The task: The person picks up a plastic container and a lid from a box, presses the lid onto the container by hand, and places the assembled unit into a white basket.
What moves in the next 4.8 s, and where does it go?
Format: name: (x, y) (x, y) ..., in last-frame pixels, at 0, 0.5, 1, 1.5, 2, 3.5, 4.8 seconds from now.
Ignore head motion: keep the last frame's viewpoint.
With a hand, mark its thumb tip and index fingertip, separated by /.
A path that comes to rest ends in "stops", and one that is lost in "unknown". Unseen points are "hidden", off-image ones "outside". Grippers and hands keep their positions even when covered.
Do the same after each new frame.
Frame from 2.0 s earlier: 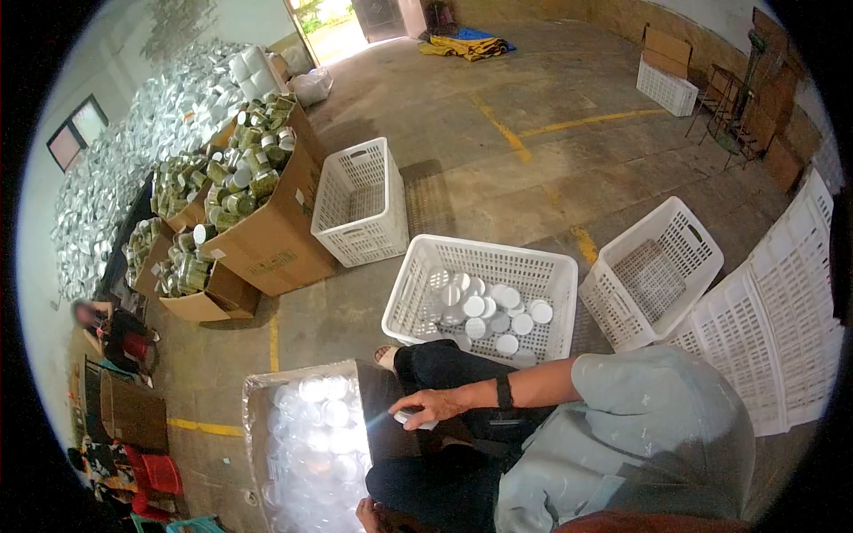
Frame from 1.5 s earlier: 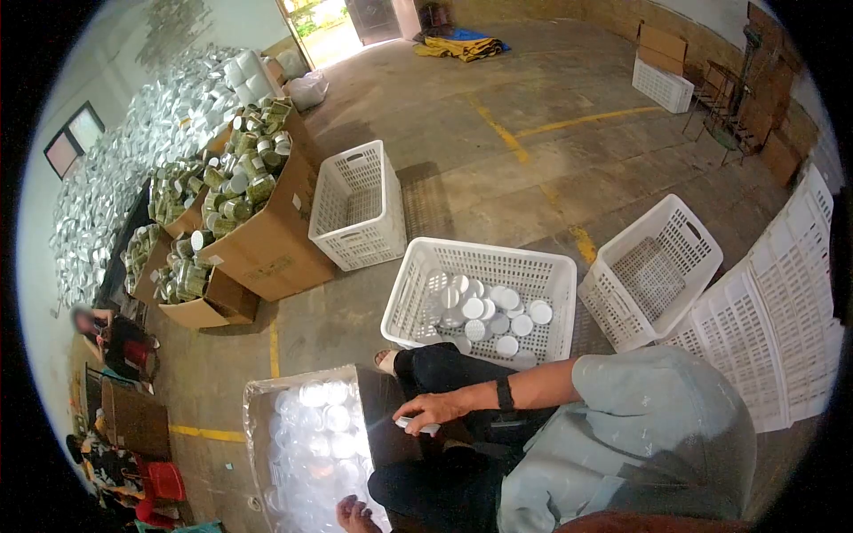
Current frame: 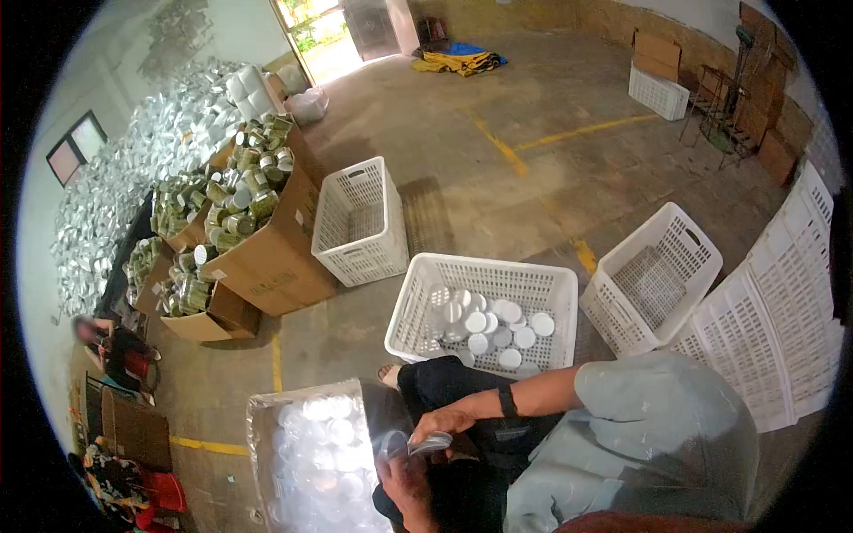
white liner disc: hidden (400, 456) (393, 450) (393, 453) (392, 453) (398, 461) (386, 447)
left hand: (404, 452)/(393, 444) (386, 466)/(374, 460) (386, 463)/(358, 458) (394, 458)/(373, 448) (404, 454)/(376, 446) (379, 453)/(382, 448) (370, 460)/(361, 449)
right hand: (411, 438)/(418, 452) (415, 437)/(400, 441) (418, 442)/(395, 429) (422, 447)/(395, 431) (420, 448)/(395, 429) (428, 454)/(400, 444) (426, 440)/(399, 438)

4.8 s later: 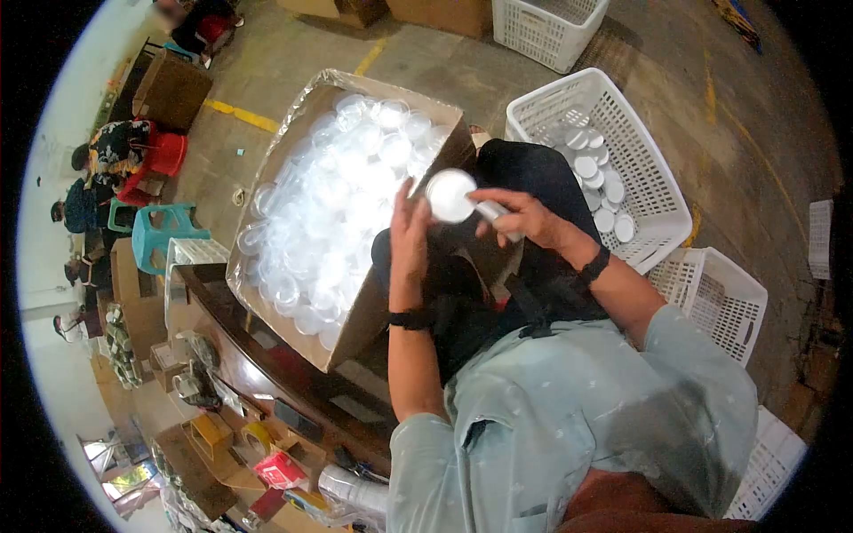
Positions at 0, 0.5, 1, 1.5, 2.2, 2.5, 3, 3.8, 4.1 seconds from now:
stack of white liner discs: (496, 216) (546, 169) (501, 192) (504, 195) (492, 203) (493, 204) (497, 205) (492, 212) (493, 213)
clear plastic lid: hidden hidden hidden (396, 162) (475, 200) (474, 200) (464, 200) (457, 200) (457, 203)
left hand: (420, 197)/(417, 179) (368, 190)/(356, 181) (390, 181)/(370, 176) (399, 173)/(386, 165) (497, 215)/(473, 175) (495, 214)/(469, 174) (455, 206)/(444, 176) (464, 208)/(442, 178) (469, 212)/(444, 181)
right hand: (498, 222)/(470, 198) (566, 151)/(530, 132) (500, 188)/(481, 165) (505, 178)/(481, 168) (486, 193)/(473, 185) (486, 193)/(473, 185) (488, 191)/(474, 186) (485, 209)/(473, 189) (486, 210)/(473, 191)

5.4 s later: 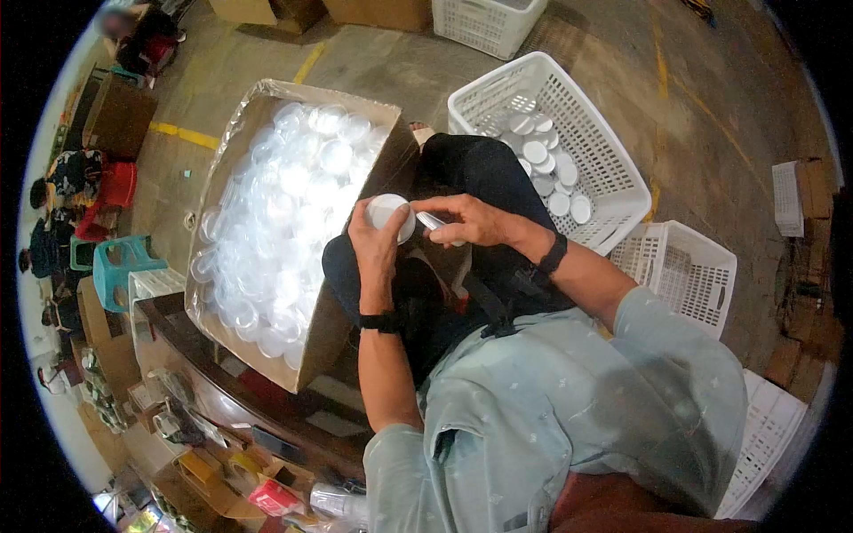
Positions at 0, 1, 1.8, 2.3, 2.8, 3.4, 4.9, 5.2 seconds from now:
stack of white liner discs: (436, 227) (434, 223) (541, 145) (450, 191) (447, 189) (451, 192) (445, 200) (444, 203)
clear plastic lid: (389, 219) (391, 217) (482, 166) (538, 138) stops
white liner disc: (389, 217) (393, 217) (482, 166) (538, 138) stops
clear plastic lid: hidden hidden hidden hidden hidden (280, 215) (401, 199) (405, 201)
left hand: (402, 203)/(384, 197) (371, 203)/(381, 188) (272, 231)/(276, 220) (290, 213)/(276, 197) (287, 202)/(287, 187) (284, 222)/(282, 206) (442, 219)/(421, 201) (443, 221)/(421, 201)
right hand: (434, 232)/(412, 205) (432, 228)/(407, 193) (565, 125)/(529, 110) (450, 171)/(428, 159) (445, 167)/(422, 164) (450, 170)/(425, 166) (439, 188)/(421, 176) (436, 190)/(421, 182)

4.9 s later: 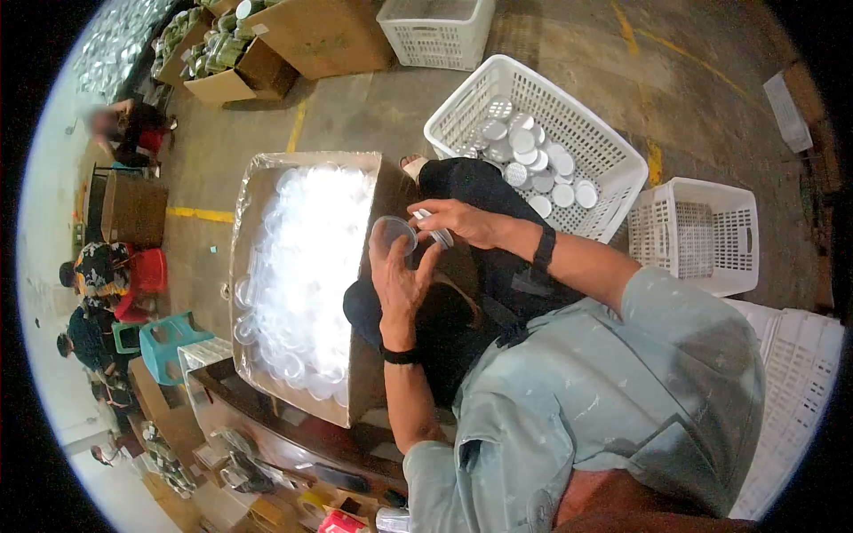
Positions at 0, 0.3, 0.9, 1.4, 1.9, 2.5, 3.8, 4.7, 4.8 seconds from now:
stack of white liner discs: (433, 228) (433, 231) (434, 229) (437, 232) (438, 227) (428, 243) (427, 248) (435, 245) (434, 246)
clear plastic lid: (393, 237) (398, 237) (384, 240) (380, 248) (389, 246) (394, 243) (395, 254) stops
white liner disc: hidden hidden (413, 235) (404, 246) (398, 238) (397, 241) (397, 254) stops
left hand: (434, 246)/(412, 234) (436, 247)/(413, 233) (408, 250)/(388, 231) (386, 255)/(379, 238) (392, 252)/(388, 242) (387, 250)/(366, 234) (394, 236)/(393, 239) (416, 250)/(383, 233) (416, 249)/(385, 234)
right hand: (421, 219)/(409, 211) (420, 222)/(410, 216) (418, 220)/(408, 214) (423, 223)/(408, 227) (422, 216)/(408, 217) (421, 252)/(406, 214) (424, 256)/(401, 228) (423, 245)/(406, 231) (423, 244)/(405, 230)

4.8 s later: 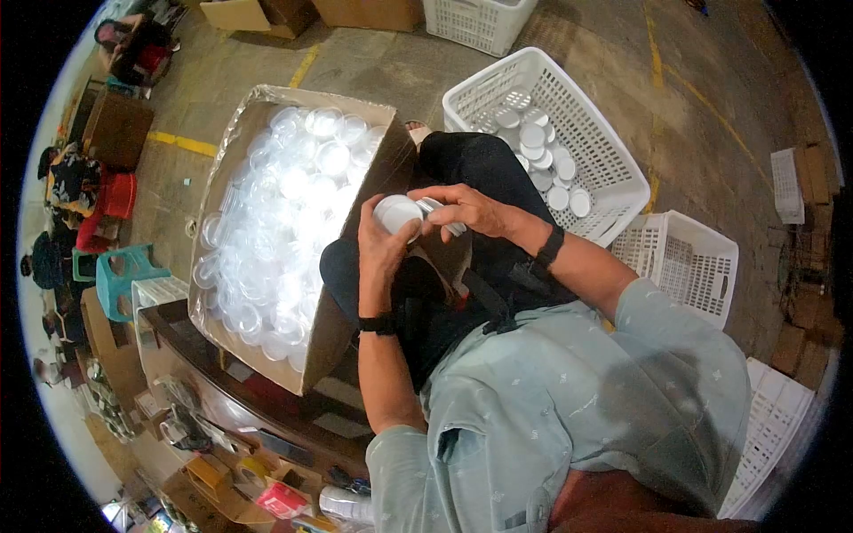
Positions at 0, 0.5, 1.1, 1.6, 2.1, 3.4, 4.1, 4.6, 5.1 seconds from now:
stack of white liner discs: (441, 216) (436, 219) (480, 179) (506, 147) (448, 188) (444, 210) (443, 211) (443, 205) (435, 211)
clear plastic lid: (397, 217) (392, 222) (424, 165) hidden hidden hidden hidden hidden hidden
white liner disc: (397, 216) (392, 222) (424, 165) hidden hidden hidden hidden hidden hidden
clear plastic lid: hidden hidden hidden hidden (302, 240) (396, 204) (390, 215) (370, 207) (384, 215)
left hand: (418, 215)/(387, 193) (404, 203)/(395, 201) (329, 205)/(322, 190) (331, 234)/(316, 214) (313, 229)/(306, 231) (437, 216)/(410, 195) (372, 209)/(370, 198) (361, 226)/(352, 188) (372, 225)/(378, 187)
right hand: (433, 211)/(411, 193) (432, 222)/(405, 203) (489, 165)/(449, 147) (519, 124)/(486, 113) (447, 161)/(421, 166) (425, 188)/(421, 208) (431, 202)/(410, 196) (431, 194)/(413, 183) (426, 213)/(412, 191)

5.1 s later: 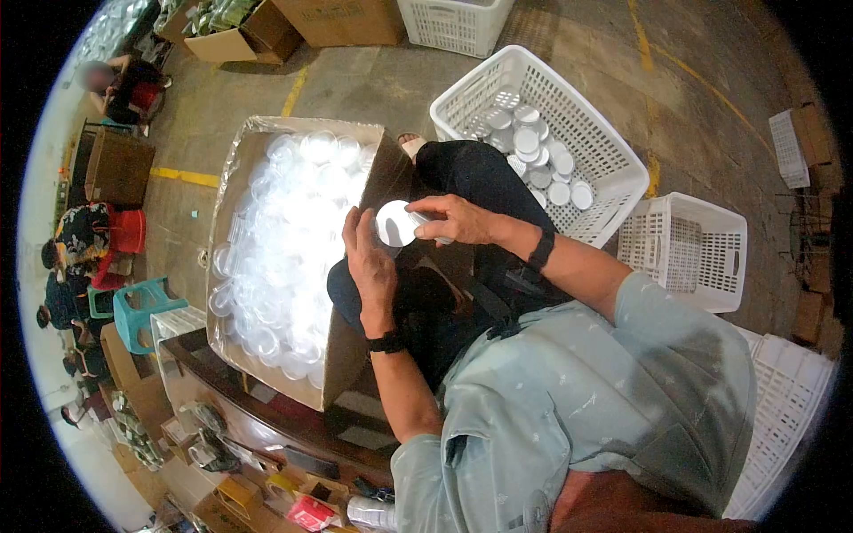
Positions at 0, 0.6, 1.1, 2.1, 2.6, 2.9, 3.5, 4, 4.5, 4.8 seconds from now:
stack of white liner discs: (429, 224) (435, 210) (427, 208) (429, 231) (426, 231) (427, 228) (424, 232) (425, 236) (423, 242) (423, 243)
clear plastic lid: (381, 233) (383, 236) (405, 238) (380, 223) (382, 225) (382, 224) (382, 232) (382, 234) (379, 238) (377, 241)
white liner disc: (397, 223) (391, 203) (384, 196) (391, 218) (384, 222) (385, 223) (382, 230) (382, 232) (379, 236) (377, 239)
left hand: (371, 244)/(372, 207) (368, 242)/(364, 210) (383, 241)/(369, 202) (365, 227)/(362, 211) (375, 229)/(364, 211) (376, 228)/(363, 210) (396, 231)/(367, 210) (403, 231)/(368, 211) (392, 223)/(370, 218) (377, 221)/(368, 219)
right hand: (420, 228)/(406, 207) (426, 207)/(409, 193) (421, 188)/(399, 189) (425, 246)/(406, 205) (422, 252)/(400, 210) (421, 244)/(405, 202) (418, 251)/(404, 209) (422, 252)/(404, 217) (423, 260)/(400, 224) (421, 262)/(399, 226)

